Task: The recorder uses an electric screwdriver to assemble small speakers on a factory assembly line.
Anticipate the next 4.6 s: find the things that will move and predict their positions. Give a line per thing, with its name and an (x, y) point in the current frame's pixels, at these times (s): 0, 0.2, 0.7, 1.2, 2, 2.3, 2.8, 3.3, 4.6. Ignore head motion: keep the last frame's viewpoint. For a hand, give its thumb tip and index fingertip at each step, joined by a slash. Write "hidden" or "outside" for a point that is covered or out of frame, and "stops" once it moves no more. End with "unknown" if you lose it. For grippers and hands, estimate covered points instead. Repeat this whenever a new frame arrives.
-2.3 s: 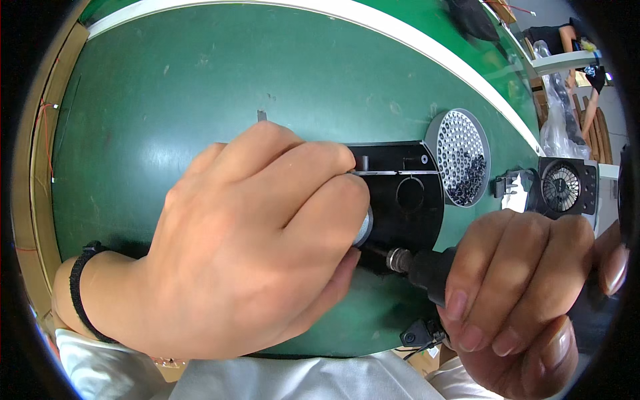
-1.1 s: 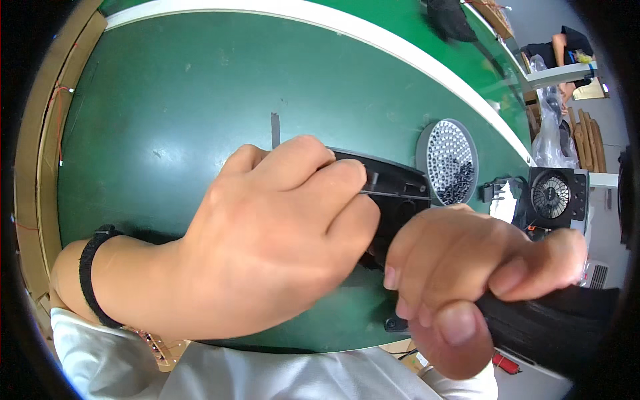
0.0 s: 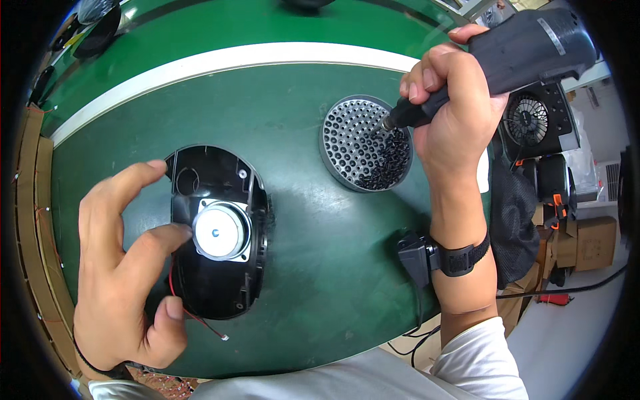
electric screwdriver: (490, 68) (495, 67) (539, 95) (500, 70) (537, 105) (576, 210) (233, 208) (169, 243) (187, 259)
black speaker housing: (218, 232) (206, 228) (209, 207) (205, 190) (215, 197) (228, 203) (234, 197) (228, 194) (227, 195)
left hand: (187, 303)/(154, 237) (148, 322)/(160, 246) (208, 284)/(185, 244) (188, 248)/(183, 225) (205, 245)/(192, 176) (218, 255)/(213, 195) (217, 254)/(220, 196) (216, 243)/(219, 189) (214, 238)/(224, 197)
right hand: (444, 54)/(451, 29) (450, 53)/(457, 28) (526, 69)/(524, 35) (447, 52)/(461, 36) (531, 79)/(524, 27) unknown

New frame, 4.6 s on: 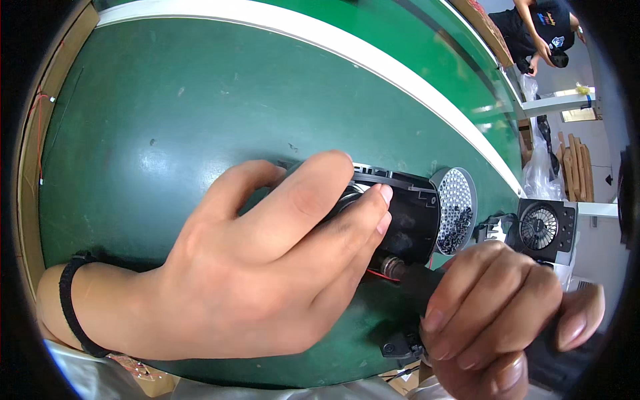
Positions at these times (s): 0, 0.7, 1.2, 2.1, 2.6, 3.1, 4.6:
electric screwdriver: (515, 330) (518, 344) (527, 352) (549, 302) (553, 307) (556, 314) (572, 326)
black speaker housing: (360, 220) (361, 222) (371, 224) (360, 219) (364, 221) (368, 223) (362, 206)
left hand: (314, 256)/(357, 222) (323, 265)/(368, 213) (319, 256)/(362, 220) (309, 253)/(362, 218) (311, 258)/(361, 223) (308, 263)/(363, 224) (352, 277)/(388, 251)

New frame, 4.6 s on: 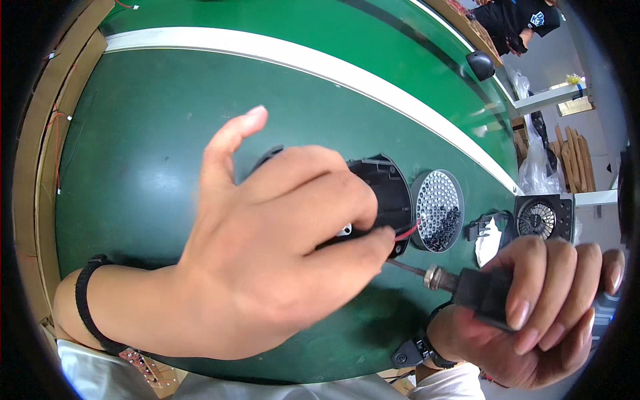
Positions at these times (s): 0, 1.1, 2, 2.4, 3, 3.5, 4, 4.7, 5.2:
electric screwdriver: (555, 305) (530, 284) (493, 288) (497, 299) (509, 319) (578, 271) (568, 234) hidden hidden
black speaker housing: (340, 205) (353, 217) (355, 235) (367, 240) (355, 231) (303, 58) outside outside outside
left hand: (335, 268)/(363, 241) (315, 269)/(364, 204) (335, 271)/(386, 220) (328, 270)/(375, 221) (323, 261)/(358, 213) (315, 59)/(306, 51) outside (299, 117)/(315, 108) (302, 141)/(321, 122)
right hand: (588, 316)/(607, 265) (554, 303)/(579, 241) (527, 359)/(590, 314) (517, 343)/(584, 272) (458, 326)/(514, 281) (593, 270)/(601, 242) (564, 222)/(581, 230) outside outside

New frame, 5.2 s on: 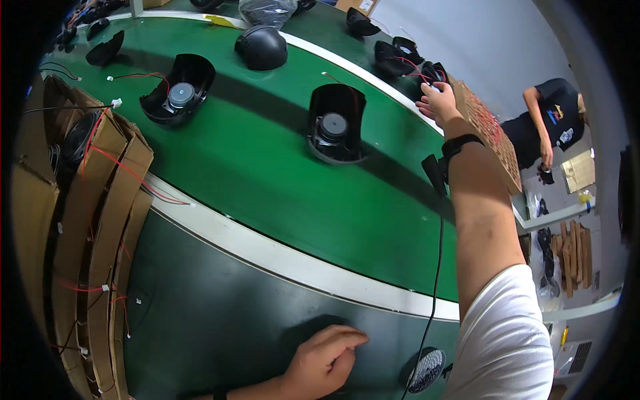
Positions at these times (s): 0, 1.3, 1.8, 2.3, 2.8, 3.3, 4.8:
black speaker housing: (433, 77) (435, 122) (362, 297) (306, 277) (297, 254) (274, 250) hidden
black speaker housing: (393, 59) (393, 59) (393, 59) (393, 59) (400, 66) (356, 241) (253, 307)
left hand: (348, 347)/(363, 339) (349, 338)/(360, 329) (335, 329)/(319, 258) (269, 299)/(268, 249) (275, 290)/(266, 243) (238, 273)/(239, 235) (221, 393)/(204, 391)
right hand: (420, 84)/(432, 85) (439, 148)/(442, 146) (379, 343)/(378, 335) (411, 170)/(420, 163) (395, 76)/(407, 78) (347, 295)/(362, 287) (421, 67)/(429, 58)

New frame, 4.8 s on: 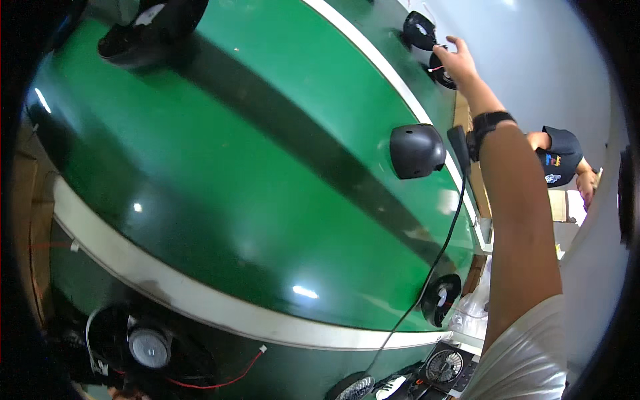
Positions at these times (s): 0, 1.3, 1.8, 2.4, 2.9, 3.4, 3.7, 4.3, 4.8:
black speaker housing: (150, 348) (150, 348) outside (126, 371) (138, 355) (136, 356) (135, 357) (132, 359) (125, 361)
black speaker housing: (420, 30) (184, 332) outside outside stops
black speaker housing: (443, 68) (282, 275) (257, 355) (263, 382) outside stops
left hand: (144, 399)/(129, 397) (88, 366)/(53, 327) outside/(92, 385) outside/(107, 372) outside (233, 370)/(218, 350) (245, 365)/(235, 348) outside (121, 369)/(89, 317)
right hand: (431, 47)/(443, 40) (266, 361)/(245, 344) outside outside (374, 210)/(377, 189) outside outside outside outside

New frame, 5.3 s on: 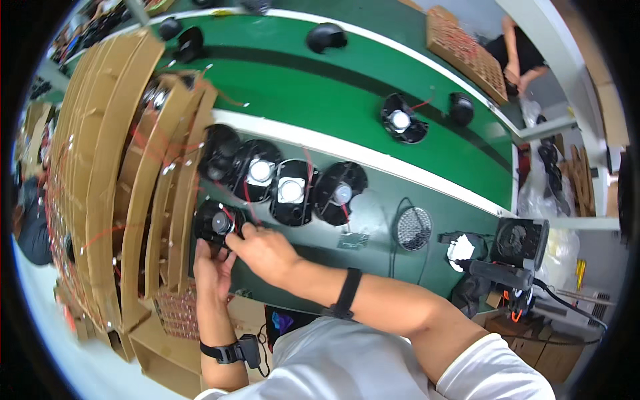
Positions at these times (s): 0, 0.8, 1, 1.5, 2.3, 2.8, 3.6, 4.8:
black speaker housing: (219, 222) (238, 212) stops
black mesh bag with strap: (470, 292) (470, 292) (470, 292) (463, 305) (479, 282) stops
left hand: (200, 236)/(213, 227) (256, 323)/(255, 318) (295, 305)/(295, 304) (321, 309)/(320, 309) (282, 287)/(281, 288) (302, 319)/(307, 313) (328, 146)/(320, 115) (285, 75)/(280, 54)
right hand: (249, 247)/(243, 240) (385, 395)/(385, 392) (432, 331)/(456, 319) (463, 306)/(477, 291) (434, 291)/(432, 306) (386, 245)/(436, 221) (400, 231)/(442, 209) (404, 232)/(448, 212)

